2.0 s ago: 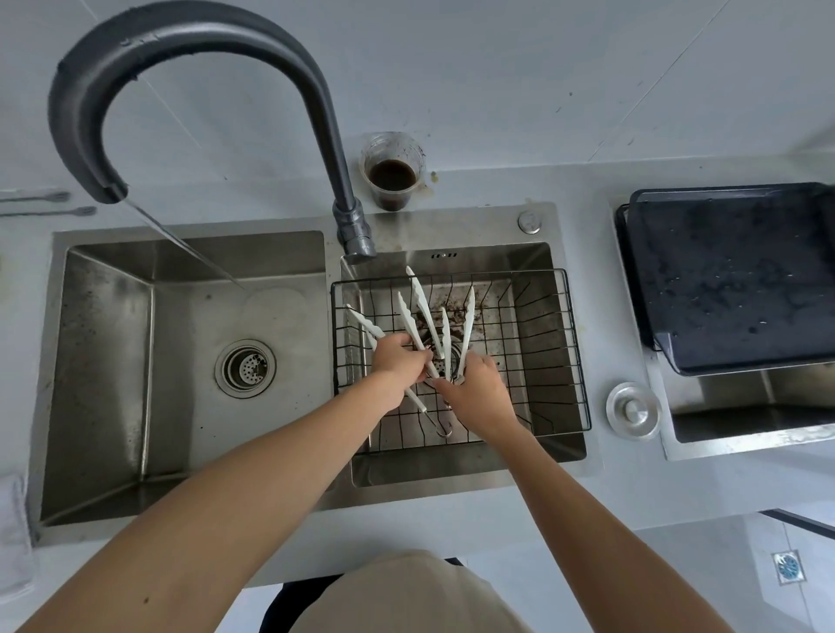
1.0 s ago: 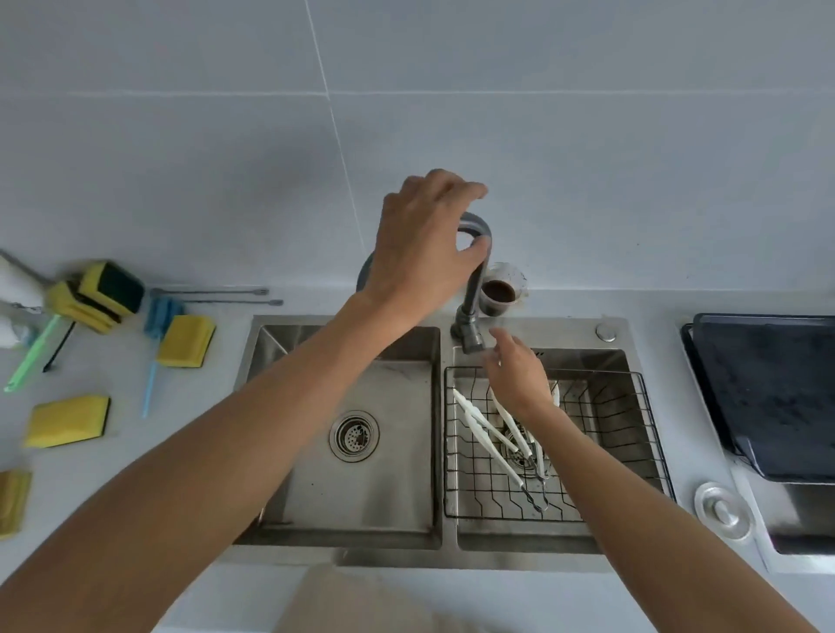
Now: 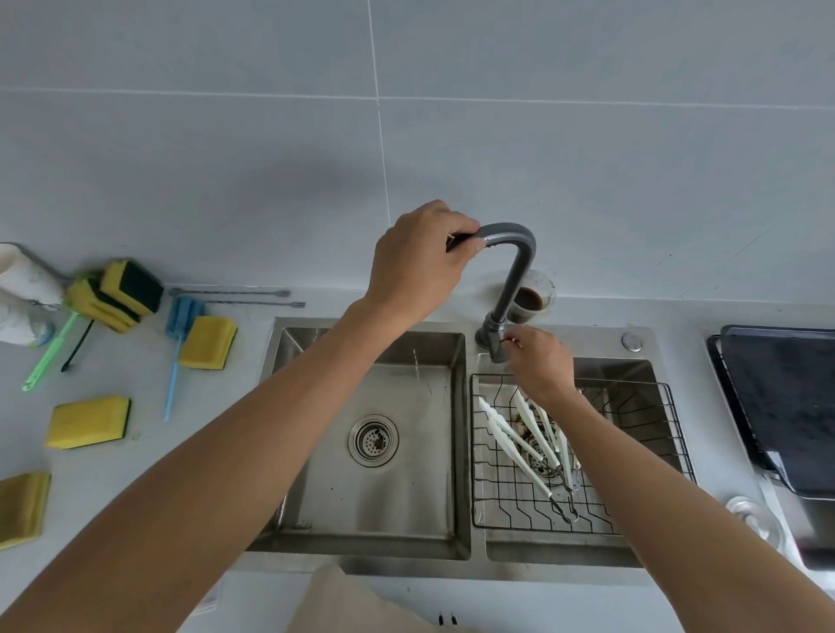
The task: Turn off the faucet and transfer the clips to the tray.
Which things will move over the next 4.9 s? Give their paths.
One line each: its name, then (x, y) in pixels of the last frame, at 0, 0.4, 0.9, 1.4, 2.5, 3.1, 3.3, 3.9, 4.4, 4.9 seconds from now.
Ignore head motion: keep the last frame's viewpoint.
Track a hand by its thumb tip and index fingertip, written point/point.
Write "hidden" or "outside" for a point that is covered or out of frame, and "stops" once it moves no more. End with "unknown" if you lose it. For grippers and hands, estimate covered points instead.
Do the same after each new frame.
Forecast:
white tongs: (555, 433) (555, 433) (555, 433) hidden (569, 426) (602, 429) (639, 424) (790, 380) (783, 382) (782, 380)
left hand: (482, 233)/(482, 228) (479, 235)/(477, 224) (545, 357)/(554, 307) (694, 508)/(665, 473) (559, 460)/(560, 465) (623, 467)/(610, 460) (662, 459)/(656, 466) (794, 405)/(806, 413) (783, 406)/(785, 425) (779, 397)/(780, 419)
right hand: (514, 339)/(507, 346) (509, 354)/(501, 336) (550, 447)/(552, 436) (702, 535)/(703, 540) (575, 451)/(579, 470) (624, 450)/(622, 458) (666, 446)/(668, 451) (819, 402)/(820, 414) (813, 406)/(825, 421) (814, 400)/(809, 407)

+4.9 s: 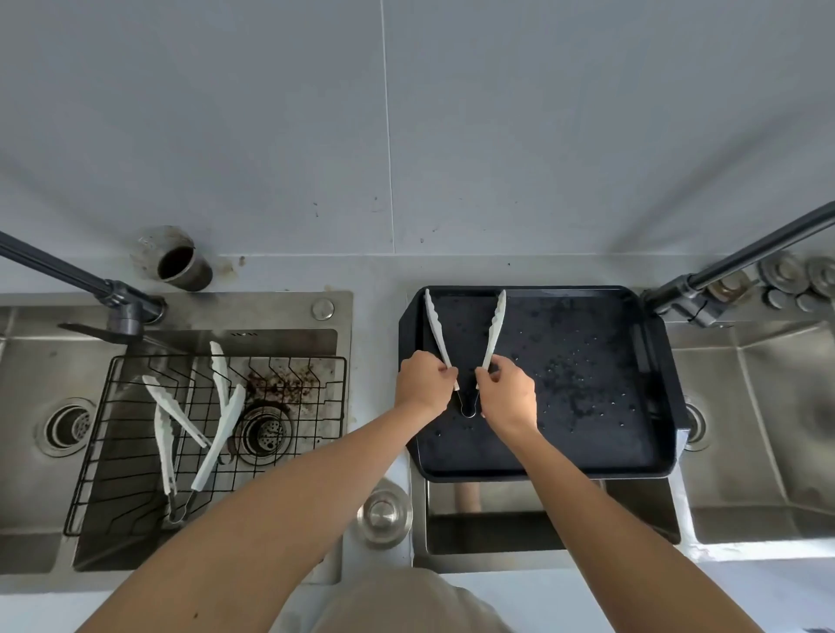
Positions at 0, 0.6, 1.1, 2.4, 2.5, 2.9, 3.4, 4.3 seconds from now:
white tongs: (192, 452) (192, 452) (204, 452) (430, 360) (469, 356) (551, 354) stops
left hand: (448, 369)/(445, 393) (367, 366)/(356, 355) (184, 431)/(175, 430) (407, 362)/(395, 346) (457, 358)/(446, 333) (536, 359)/(524, 338) (538, 365)/(533, 361) (465, 363)/(461, 349)
right hand: (484, 370)/(480, 379) (405, 364)/(427, 344) (209, 442)/(230, 447) (456, 385)/(449, 388) (500, 383)/(493, 386) (579, 380)/(573, 393) (568, 366)/(568, 379) (568, 364)/(572, 371)

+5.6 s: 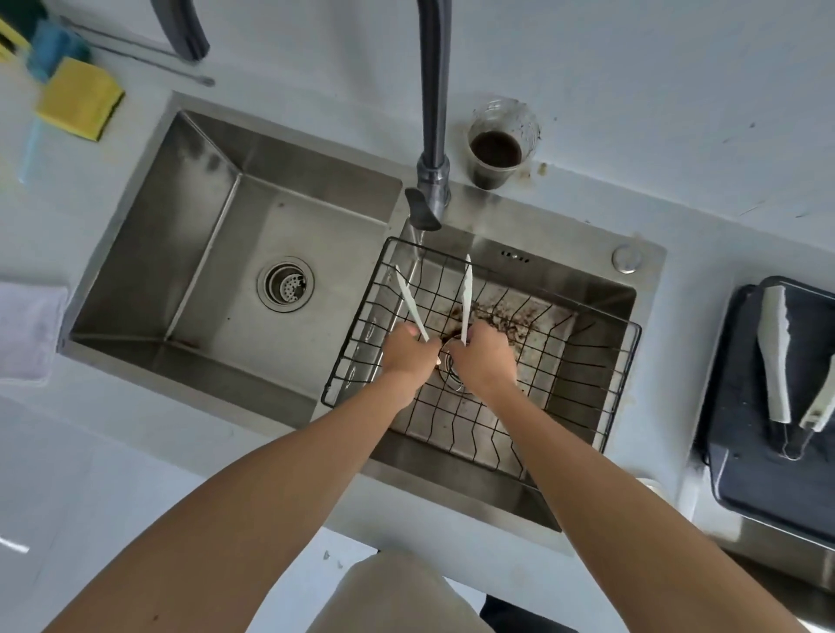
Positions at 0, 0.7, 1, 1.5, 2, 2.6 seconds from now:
white tongs: (440, 316) (497, 355) (639, 365) outside outside outside
left hand: (431, 341)/(421, 336) (491, 359)/(478, 366) (631, 371)/(615, 386) outside outside outside
right hand: (460, 345)/(466, 348) (526, 378)/(539, 387) (667, 402)/(673, 411) outside outside outside

